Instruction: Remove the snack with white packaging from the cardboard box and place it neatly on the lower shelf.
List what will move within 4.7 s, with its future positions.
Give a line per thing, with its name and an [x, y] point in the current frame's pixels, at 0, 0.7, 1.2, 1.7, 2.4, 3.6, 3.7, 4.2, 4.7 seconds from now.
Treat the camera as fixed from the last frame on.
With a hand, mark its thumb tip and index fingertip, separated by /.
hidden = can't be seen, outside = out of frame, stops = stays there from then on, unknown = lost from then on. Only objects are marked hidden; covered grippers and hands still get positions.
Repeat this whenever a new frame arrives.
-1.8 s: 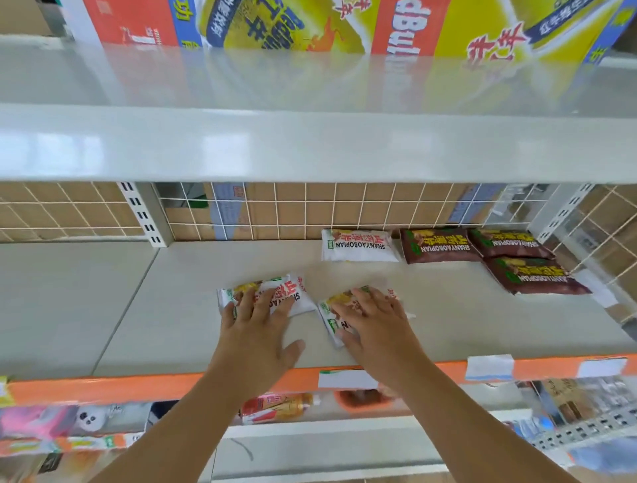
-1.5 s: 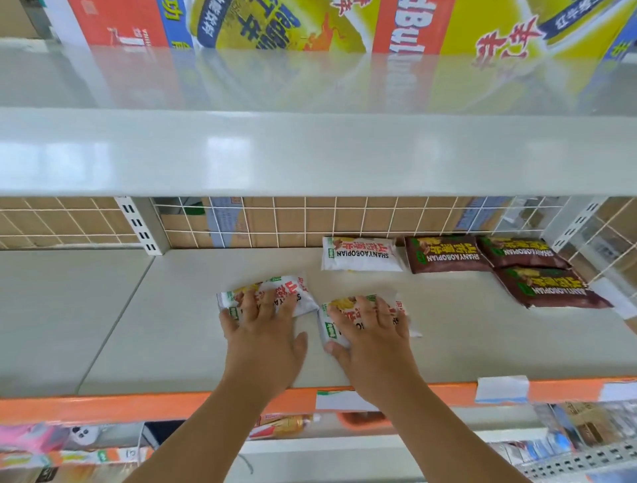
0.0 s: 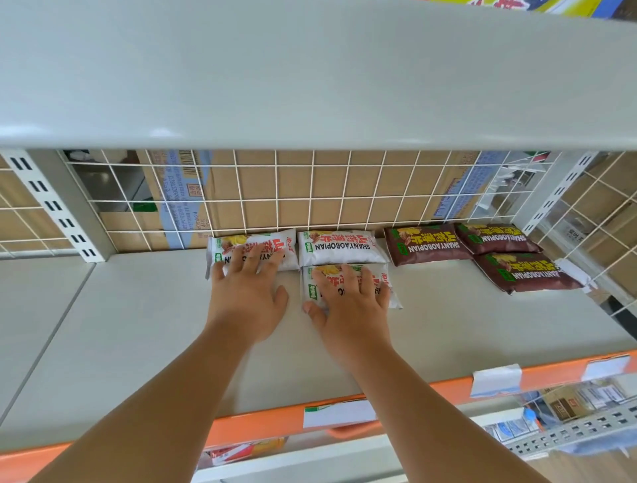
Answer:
white snack packet: [253, 253] [229, 267] stops
left hand: [280, 286]/[274, 251] [257, 338]/[245, 304] outside unknown
right hand: [308, 298]/[318, 266] [306, 312]/[316, 277] [71, 466]/[92, 429] unknown

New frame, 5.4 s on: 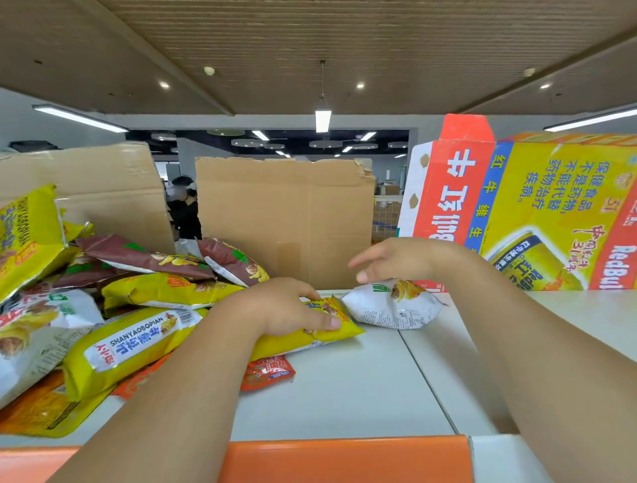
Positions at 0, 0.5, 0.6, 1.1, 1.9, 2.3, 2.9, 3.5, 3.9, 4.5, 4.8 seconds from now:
white snack packet: [392, 305] [397, 316] [402, 320] [400, 319] [409, 327] outside outside outside outside outside outside
yellow snack packet: [299, 327] [300, 328] [300, 328] [304, 324] [312, 324] [480, 307] outside outside outside outside outside
left hand: [340, 322]/[322, 296] [338, 320]/[318, 309] [341, 320]/[322, 304] [329, 344]/[323, 303] [320, 352]/[333, 308] [502, 338]/[513, 262] outside outside outside outside outside
right hand: [358, 281]/[346, 265] [344, 293]/[352, 298] [353, 294]/[350, 294] [399, 334]/[391, 305] [430, 351]/[408, 321] outside outside outside outside outside outside

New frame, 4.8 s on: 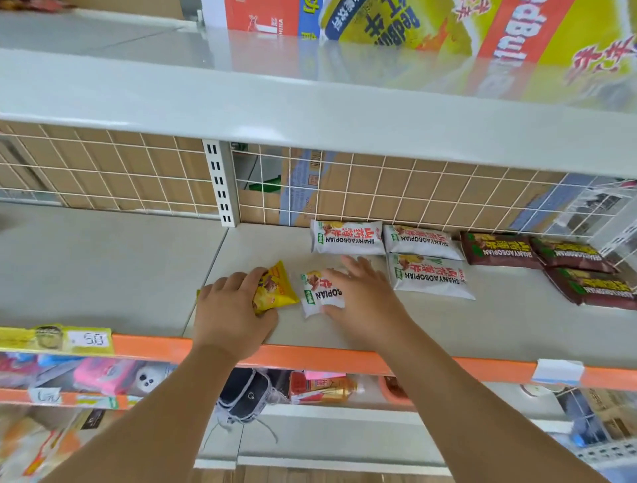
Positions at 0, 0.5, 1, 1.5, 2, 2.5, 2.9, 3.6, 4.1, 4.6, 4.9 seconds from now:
white snack packet: [338, 289] [346, 266] [351, 266] stops
yellow snack packet: [254, 291] [255, 287] [257, 286] [254, 289] [246, 300] [246, 286] [256, 269] [246, 269] [257, 242] [271, 231] [267, 230]
left hand: [269, 310]/[261, 272] [271, 310]/[260, 272] [271, 309]/[260, 273] [269, 313]/[263, 272] [300, 342]/[279, 298] [285, 319]/[273, 293] [230, 298]/[248, 277] [280, 305]/[277, 268] [287, 262]/[284, 233] [298, 252]/[298, 226] [299, 257]/[294, 227]
right hand: [323, 304]/[323, 267] [349, 285]/[331, 247] [352, 288]/[334, 250] [313, 311]/[307, 308] [314, 313]/[305, 293] [317, 310]/[309, 294] [317, 309]/[307, 292] [318, 309]/[310, 296] stops

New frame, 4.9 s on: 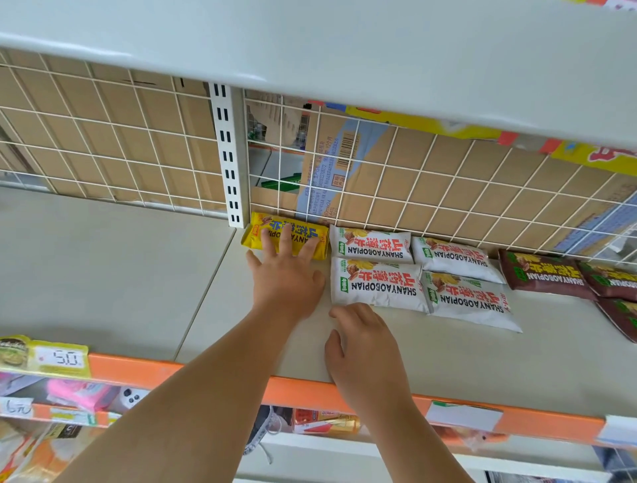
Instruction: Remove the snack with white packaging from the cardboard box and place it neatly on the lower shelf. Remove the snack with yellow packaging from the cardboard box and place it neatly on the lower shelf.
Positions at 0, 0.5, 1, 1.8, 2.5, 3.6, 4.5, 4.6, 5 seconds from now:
left hand: [317, 268]/[313, 233] [316, 279]/[310, 242] [246, 342]/[232, 284] unknown
right hand: [341, 336]/[331, 319] [341, 334]/[332, 319] [271, 324]/[264, 281] unknown

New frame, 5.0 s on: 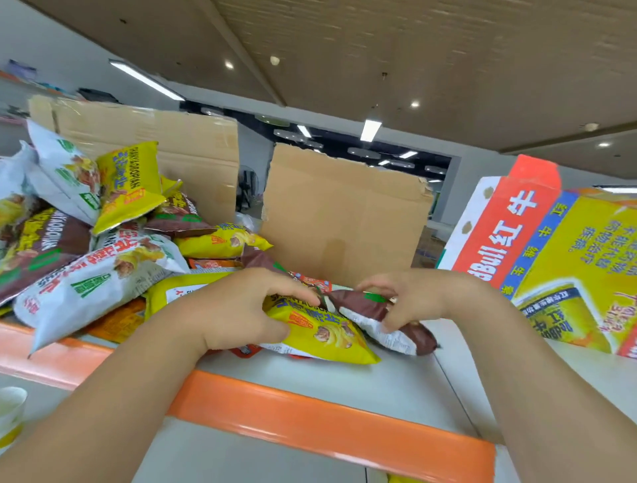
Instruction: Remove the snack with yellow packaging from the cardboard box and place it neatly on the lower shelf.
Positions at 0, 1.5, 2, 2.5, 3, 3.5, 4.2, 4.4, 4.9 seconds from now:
yellow snack packet: [317, 331] [412, 364] [433, 369] [434, 366] outside outside outside outside outside
brown snack packet: [382, 321] [486, 364] [484, 355] [508, 362] outside outside outside outside outside
left hand: [284, 328]/[321, 304] [364, 328]/[422, 328] [448, 412]/[451, 344] [464, 407]/[435, 347] outside outside outside outside outside
right hand: [382, 334]/[351, 296] [478, 361]/[481, 333] [483, 380]/[468, 322] [536, 385]/[502, 339] outside outside outside outside outside

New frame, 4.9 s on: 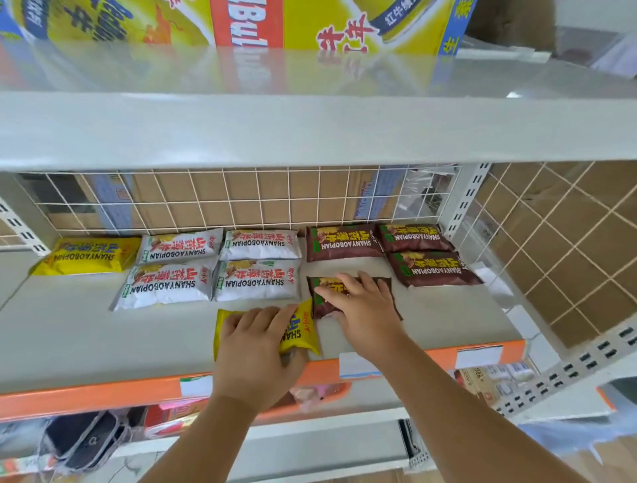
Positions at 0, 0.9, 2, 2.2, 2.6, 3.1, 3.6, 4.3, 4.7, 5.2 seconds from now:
yellow snack packet: [267, 331] [269, 330] [95, 346] [65, 344] [54, 322] [48, 317] [98, 295] [95, 292] [101, 290] [101, 290]
brown snack packet: [350, 297] [348, 278] [340, 278] [340, 278] [340, 278] [340, 278] [340, 278] [340, 278] [340, 278] hidden
left hand: [298, 354]/[293, 310] [300, 351]/[292, 310] [85, 376]/[90, 332] [41, 372]/[52, 328] [25, 340]/[37, 302] [26, 348]/[28, 308] [95, 320]/[88, 278] [63, 326]/[61, 290] [20, 425]/[22, 382] outside
right hand: [334, 315]/[319, 290] [341, 294]/[323, 271] [177, 323]/[172, 291] [124, 337]/[123, 307] [52, 348]/[47, 324] [44, 338]/[40, 315] [82, 334]/[77, 312] [84, 337]/[82, 312] [42, 390]/[51, 366] outside

